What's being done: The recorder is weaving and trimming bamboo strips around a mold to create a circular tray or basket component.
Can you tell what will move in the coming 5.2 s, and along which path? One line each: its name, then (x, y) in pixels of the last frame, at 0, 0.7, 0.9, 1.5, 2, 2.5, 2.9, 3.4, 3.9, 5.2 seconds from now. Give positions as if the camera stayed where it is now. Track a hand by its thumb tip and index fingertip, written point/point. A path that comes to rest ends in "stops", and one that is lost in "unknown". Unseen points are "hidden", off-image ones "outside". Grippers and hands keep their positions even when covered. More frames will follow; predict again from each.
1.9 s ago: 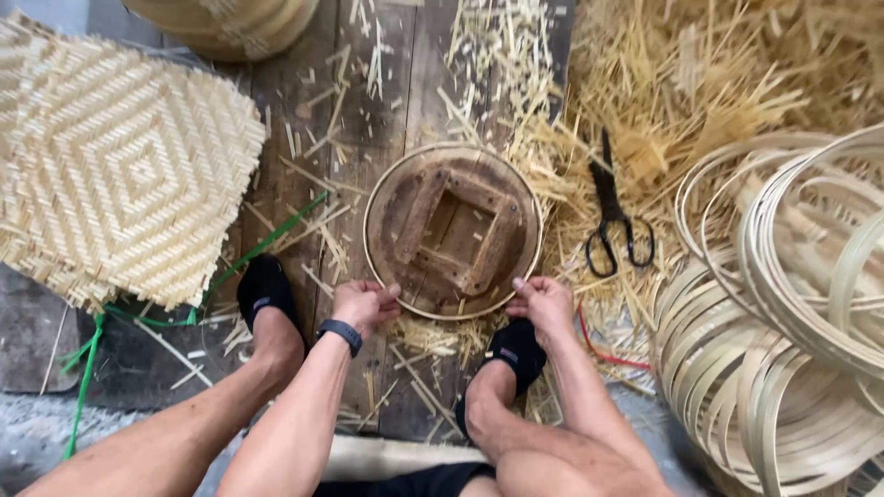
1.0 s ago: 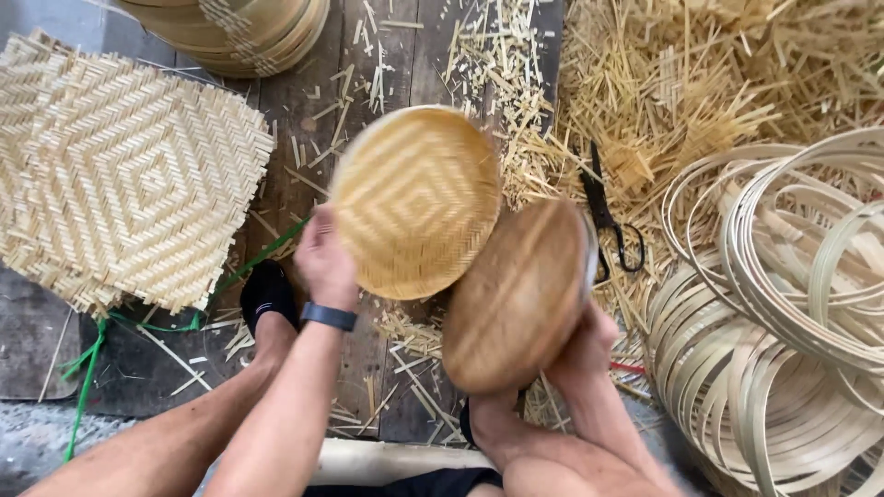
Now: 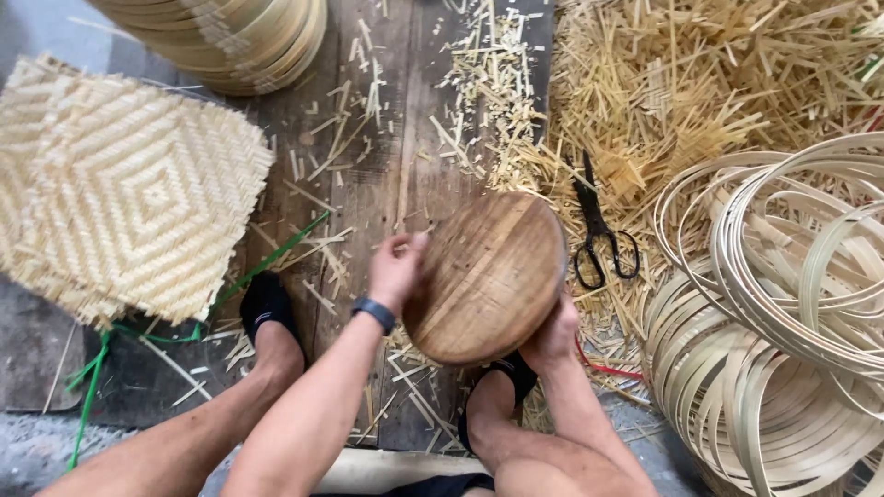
round wooden mold: (486, 279) (430, 229) (430, 229) hidden hidden hidden hidden hidden hidden hidden
round woven bamboo tray: (395, 29) outside outside outside hidden hidden hidden hidden hidden hidden
woven bamboo mat: (149, 196) (118, 199) (112, 190) (442, 256) (439, 235) (442, 227) (441, 220) (438, 220) (429, 221) (435, 231)
thin bamboo hoop: hidden hidden hidden hidden hidden hidden hidden hidden (806, 262) (524, 147)
left hand: (417, 241)/(411, 247) (242, 239)/(192, 209) (193, 228)/(185, 222) (421, 343)/(446, 311) (352, 241)/(348, 239) (378, 258)/(377, 257) (381, 258)/(367, 255) (361, 237)/(347, 223) (338, 227)/(306, 206) (335, 156)/(389, 152)
right hand: (564, 281)/(525, 260) (452, 307)/(443, 327) (461, 305)/(458, 323) (528, 257)/(527, 252) (511, 251)/(538, 240) (433, 283)/(442, 240) (435, 279)/(444, 238) (444, 278)/(455, 233) (726, 300)/(744, 292) (779, 117)/(728, 167)

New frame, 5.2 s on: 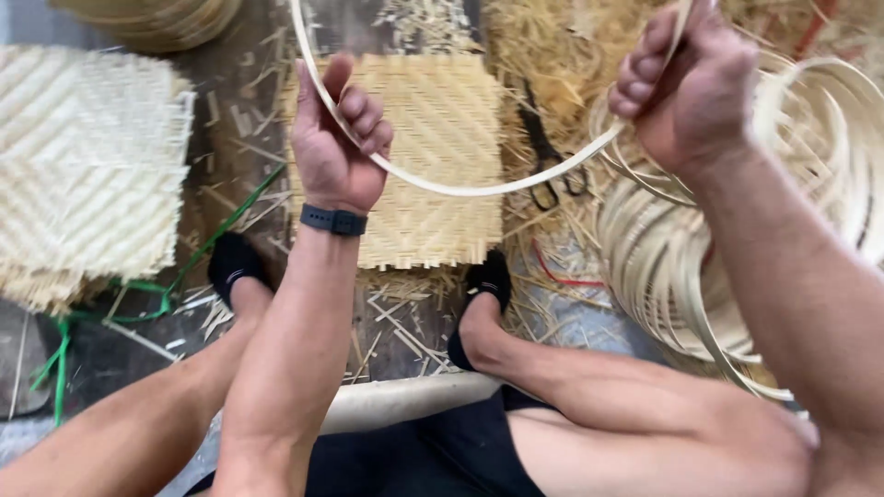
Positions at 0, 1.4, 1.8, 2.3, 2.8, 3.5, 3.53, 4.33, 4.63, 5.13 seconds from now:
woven bamboo mat: (407, 159) (407, 159) (407, 159) (407, 159) (407, 159) (407, 159) (407, 159) (419, 175) (426, 185) (422, 189)
thin bamboo hoop: (486, 48) (417, 134) (410, 120) (405, 161) (411, 168) (415, 173) (416, 175) (421, 178) (422, 195) (420, 194)
left hand: (304, 75)/(357, 70) (266, 85)/(293, 116) (263, 112)/(290, 108) (316, 174)/(307, 160) (322, 175)/(313, 167) (329, 180)/(320, 179) (328, 181)/(320, 180) (409, 105)/(400, 108) (412, 104)/(412, 98) (417, 92)/(405, 122)
right hand: outside/(669, 49) (560, 91)/(547, 131) (522, 117)/(519, 114) (495, 160)/(497, 140) (500, 169)/(504, 164) (504, 176)/(506, 169) (504, 177)/(506, 169) (368, 283)/(367, 228) (389, 280)/(381, 243) (450, 107)/(453, 129)

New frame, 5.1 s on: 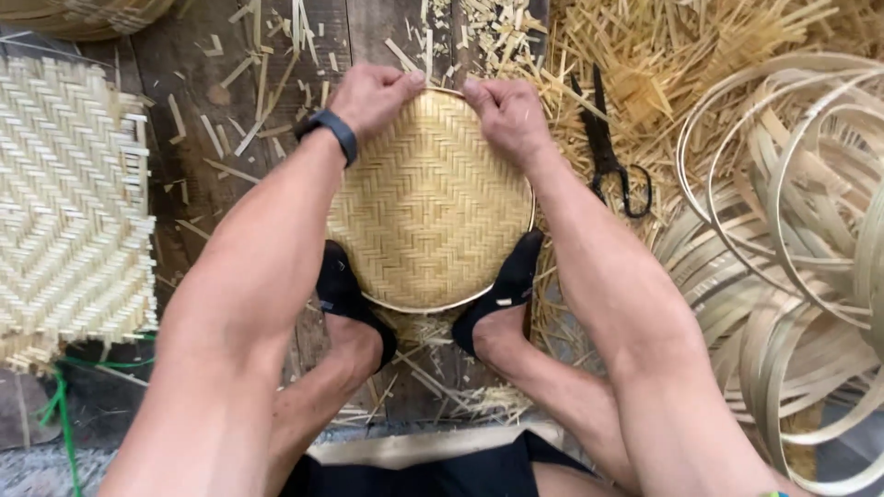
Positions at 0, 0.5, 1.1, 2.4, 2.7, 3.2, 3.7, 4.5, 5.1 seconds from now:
round wooden mold: hidden hidden hidden (430, 204) (416, 229) (427, 222) (424, 197) (412, 224) (407, 217)
woven bamboo mat: (431, 200) (415, 199) (430, 178) (426, 195) (416, 225) (429, 214) (427, 191) (416, 221) (412, 214)
thin bamboo hoop: (428, 200) (415, 202) (430, 184) (430, 204) (416, 229) (427, 222) (424, 197) (412, 224) (407, 217)
black scissors: (605, 159) (605, 159) (605, 159) (605, 159) (605, 159) (605, 159) (605, 159) (605, 159) (558, 258)
left hand: (421, 75)/(407, 111) (386, 82)/(391, 99) (326, 112)/(333, 147) (352, 194)/(339, 182) (359, 224)/(331, 218) (344, 196)/(328, 188) (402, 231)/(359, 178) (392, 218)/(374, 176) (456, 257)/(430, 189)
right hand: (463, 95)/(465, 121) (500, 115)/(497, 149) (373, 292)/(367, 241) (525, 167)/(517, 187) (440, 192)/(456, 176) (434, 167)/(452, 203) (447, 193)/(467, 141) (571, 243)/(595, 217) (536, 279)/(560, 291)

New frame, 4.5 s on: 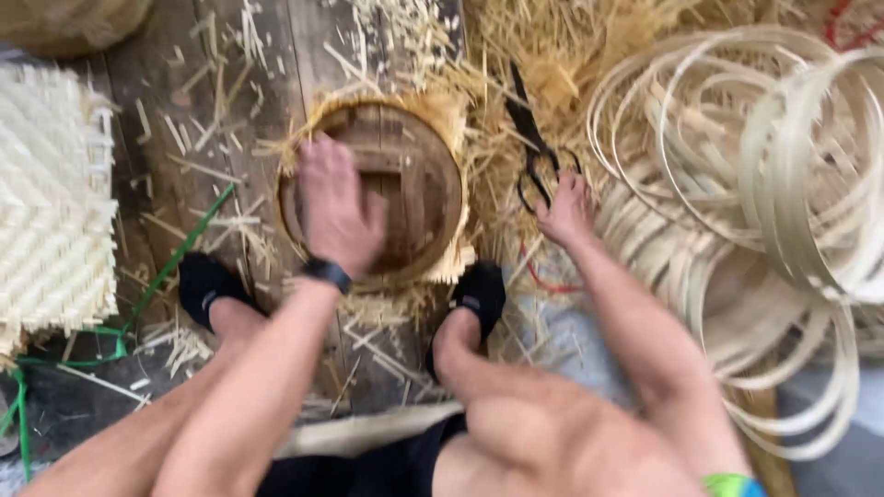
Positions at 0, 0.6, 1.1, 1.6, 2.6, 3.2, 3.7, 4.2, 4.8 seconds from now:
black scissors: (536, 145) (506, 216) (488, 175) (474, 140) (478, 144) (508, 155) (507, 160) (512, 161) (486, 158)
left hand: (355, 187)/(328, 142) (421, 223)/(389, 155) (431, 229)/(404, 161) (426, 242)/(422, 171) (444, 219)/(394, 168) (418, 260)/(411, 191) (401, 263)/(405, 201) (446, 233)/(407, 162) (418, 266)/(428, 188)
right hand: (537, 206)/(560, 179) (504, 243)/(530, 255) (503, 202)/(519, 187) (499, 184)/(518, 171) (505, 172)/(515, 173) (533, 181)/(547, 185) (525, 181)/(547, 195) (535, 178)/(539, 176) (506, 190)/(530, 183)

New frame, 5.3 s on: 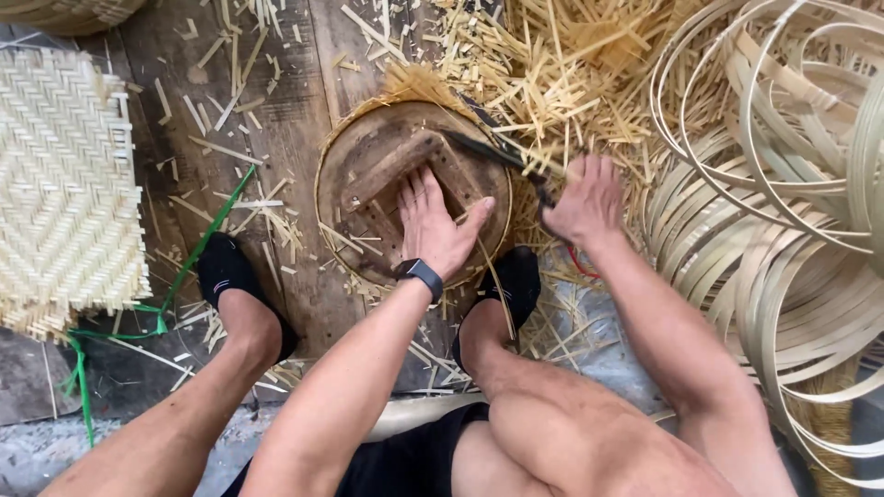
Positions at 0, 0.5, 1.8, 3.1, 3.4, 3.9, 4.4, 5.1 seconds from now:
round wooden mold: (414, 193) (418, 194) (423, 191) (416, 203) (420, 205) (417, 209) (434, 209) (419, 198)
woven bamboo mat: (414, 191) (418, 191) (423, 191) (416, 203) (420, 205) (417, 210) (434, 208) (419, 198)
thin bamboo hoop: (414, 193) (418, 194) (423, 191) (416, 203) (420, 205) (417, 210) (434, 208) (419, 198)
black scissors: (522, 166) (536, 201) (550, 148) (519, 135) (539, 147) (562, 109) (606, 114) (606, 114)
left hand: (491, 201)/(420, 161) (503, 197)/(428, 161) (488, 243)/(448, 175) (418, 283)/(446, 224) (406, 279)/(448, 237) (414, 284)/(451, 239) (494, 126)/(478, 123) (368, 126)/(363, 127)
right hand: (547, 202)/(574, 181) (537, 231)/(572, 217) (575, 166)/(600, 162) (558, 162)/(576, 152) (574, 162)/(588, 161) (559, 142)/(588, 145) (520, 206)/(529, 200) (506, 219)/(516, 216)

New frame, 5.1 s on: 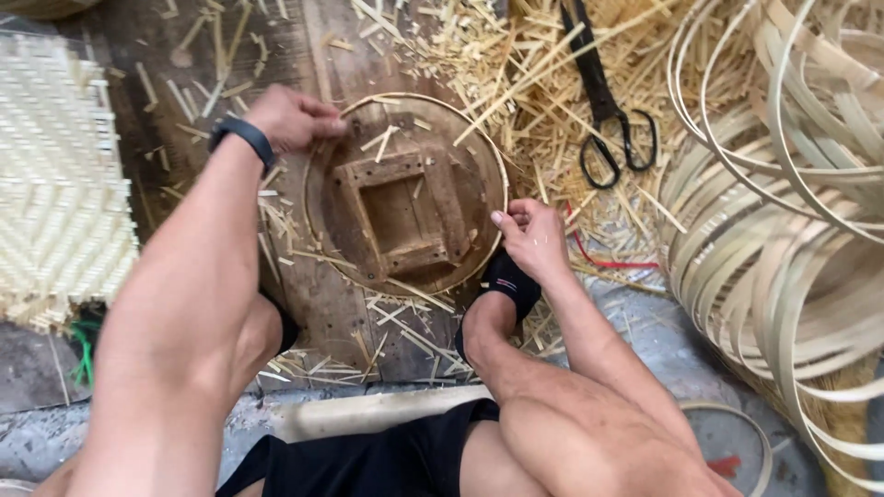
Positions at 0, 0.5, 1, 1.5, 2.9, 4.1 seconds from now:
round wooden mold: (405, 195) (412, 189) (387, 142) (390, 135) (656, 97) (469, 166)
woven bamboo mat: (405, 195) (412, 189) (386, 142) (390, 135) (353, 167) hidden
thin bamboo hoop: (405, 195) (412, 189) (386, 142) (390, 135) (353, 167) hidden
left hand: (347, 121)/(343, 122) (320, 177)/(309, 165) (290, 207)/(298, 199) (348, 233)/(343, 231) (233, 167)/(254, 166) (348, 169)/(384, 173)
right hand: (496, 214)/(507, 210) (502, 209)/(508, 206) (482, 191)/(485, 191) (474, 202)/(474, 202) (715, 234)/(691, 125) (538, 191)/(509, 141)

